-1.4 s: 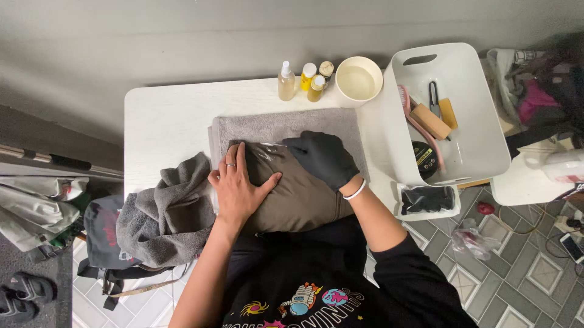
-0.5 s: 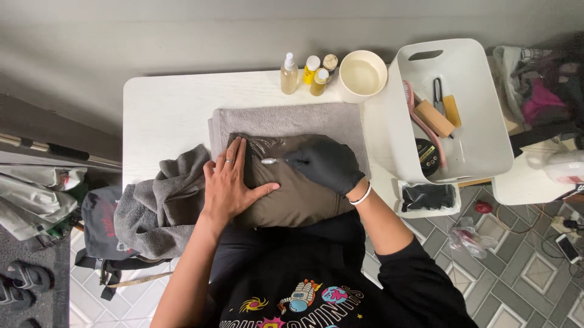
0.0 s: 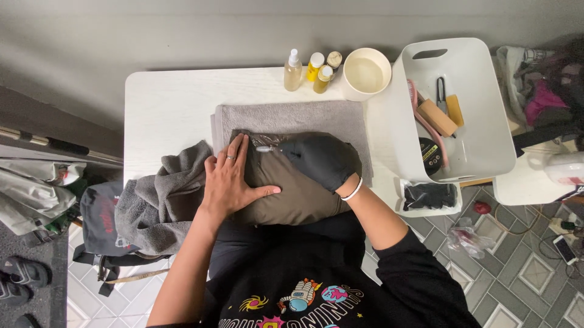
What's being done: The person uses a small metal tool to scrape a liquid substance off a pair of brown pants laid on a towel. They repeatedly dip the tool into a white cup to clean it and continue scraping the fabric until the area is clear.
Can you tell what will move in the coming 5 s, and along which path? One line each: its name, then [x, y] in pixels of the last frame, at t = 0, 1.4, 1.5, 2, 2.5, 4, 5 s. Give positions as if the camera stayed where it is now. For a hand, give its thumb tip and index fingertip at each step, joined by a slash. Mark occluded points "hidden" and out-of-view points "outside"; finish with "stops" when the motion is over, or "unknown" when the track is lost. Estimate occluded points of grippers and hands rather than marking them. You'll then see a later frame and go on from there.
small clear-handled brush tool: [270, 149] [275, 166] [278, 151] [282, 156] [283, 147] [295, 162] [288, 142]
left hand: [279, 192]/[246, 138] [279, 191]/[246, 138] [280, 180]/[245, 138] [287, 182]/[252, 136] [286, 183]/[262, 139] [289, 188]/[263, 137] [288, 187]/[262, 135]
right hand: [276, 145]/[280, 151] [283, 159]/[291, 164] [288, 150]/[299, 157] [294, 152]/[295, 152] [297, 149]/[295, 149] [302, 162]/[305, 149] [291, 153]/[295, 147]

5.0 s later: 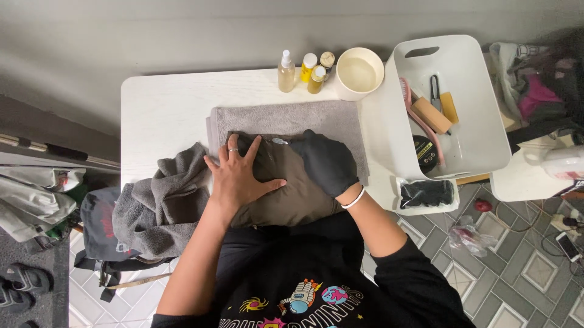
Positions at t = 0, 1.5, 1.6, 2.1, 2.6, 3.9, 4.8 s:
small clear-handled brush tool: [284, 142] [267, 152] [267, 166] [269, 160] [281, 143] [269, 142] [294, 124]
dark gray towel: [162, 205] [162, 205] [162, 205] [162, 205] [162, 205] [162, 205] [171, 196]
left hand: [284, 187]/[257, 136] [285, 188]/[254, 140] [284, 187]/[254, 139] [283, 188]/[253, 136] [286, 188]/[250, 134] [286, 188]/[250, 138] [213, 147]/[213, 141]
right hand: [286, 153]/[291, 147] [275, 169]/[275, 155] [287, 173]/[284, 162] [284, 169]/[274, 161] [288, 155]/[289, 146] [279, 155]/[275, 138] [306, 142]/[300, 123]

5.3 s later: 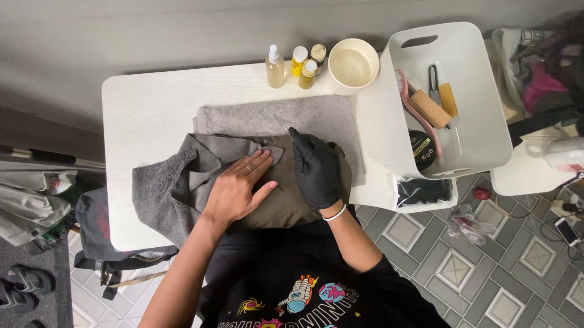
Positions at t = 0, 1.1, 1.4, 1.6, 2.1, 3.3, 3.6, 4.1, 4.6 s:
small clear-handled brush tool: [286, 126] [283, 125] [286, 124] [289, 123] [311, 114] [317, 119] [285, 153] [287, 152] [290, 160]
dark gray towel: [187, 185] [185, 185] [181, 184] [167, 190] [179, 189] stops
left hand: [277, 182]/[272, 158] [273, 156]/[277, 142] [255, 152]/[246, 133] [208, 149]/[199, 137] [299, 173]/[273, 135] [284, 176]/[257, 140] [286, 180]/[258, 143] [286, 182]/[265, 143] [284, 184]/[264, 142]
right hand: [294, 145]/[290, 126] [296, 141]/[288, 123] [297, 142]/[290, 124] [301, 142]/[296, 124] [319, 135]/[315, 117] [336, 133]/[327, 123] [301, 155]/[294, 149] [303, 152]/[300, 151] [305, 158]/[306, 161]

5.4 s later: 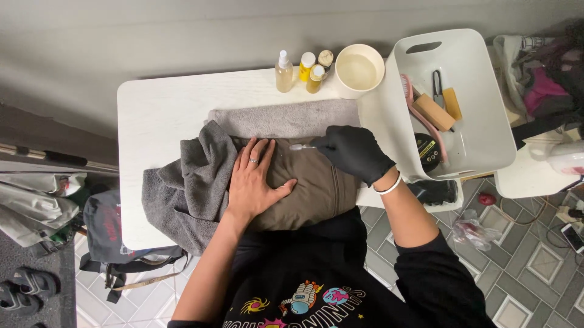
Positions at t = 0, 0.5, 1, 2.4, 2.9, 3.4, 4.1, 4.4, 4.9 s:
small clear-handled brush tool: [304, 147] [300, 146] [295, 152] [286, 141] [289, 154] [293, 144] [297, 146] [294, 152] [296, 141]
right hand: [318, 145]/[320, 149] [311, 143]/[322, 148] [302, 147]/[318, 157] [293, 143]/[309, 152] [300, 153]/[316, 163] [304, 151]/[309, 157] [306, 156]/[304, 144] [304, 154]/[309, 165] [306, 148]/[302, 145]

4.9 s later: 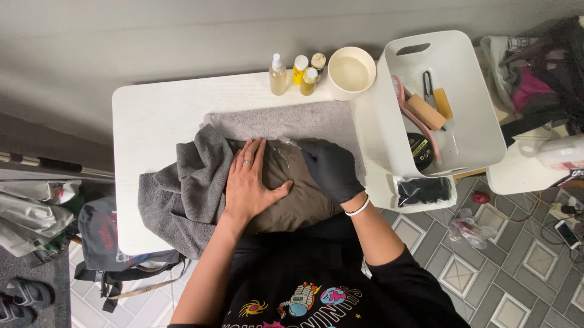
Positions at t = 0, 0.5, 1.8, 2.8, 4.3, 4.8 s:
small clear-handled brush tool: [291, 142] [288, 144] [296, 169] [287, 169] [301, 165] [304, 130]
left hand: [291, 185]/[265, 142] [290, 186]/[264, 141] [292, 186]/[264, 141] [291, 188]/[265, 142] [292, 188]/[264, 142] [280, 173]/[257, 141]
right hand: [301, 149]/[297, 146] [301, 150]/[298, 153] [302, 163]/[317, 175] [303, 153]/[308, 162] [304, 165]/[313, 159] [316, 147]/[310, 134]

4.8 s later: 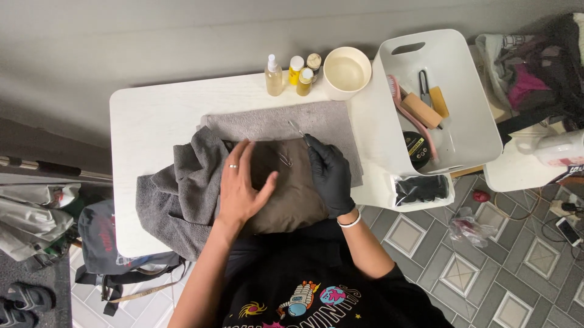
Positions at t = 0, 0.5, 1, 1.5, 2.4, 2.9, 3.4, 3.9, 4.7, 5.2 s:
small clear-handled brush tool: [299, 130] [309, 127] [306, 128] [305, 126] [306, 129] [324, 126] [326, 127] [347, 79] [343, 135] [307, 170]
dark gray towel: [183, 192] [177, 191] [202, 181] [204, 179] [208, 181] [197, 184] [203, 183] stops
left hand: [276, 174]/[253, 143] [212, 143]/[211, 130] [289, 176]/[287, 161] [271, 158]/[275, 147] [289, 180]/[293, 167] [261, 161]/[242, 140] [302, 180]/[293, 186] [301, 173]/[287, 172] [294, 153]/[282, 138] [287, 137]/[287, 146]
right hand: [312, 148]/[306, 134] [319, 148]/[317, 134] [316, 146]/[314, 131] [317, 147]/[314, 133] [318, 148]/[315, 133] [331, 149]/[326, 134] [334, 148]/[322, 140] [355, 87]/[354, 82] [355, 154]/[345, 148] [316, 191]/[314, 168]

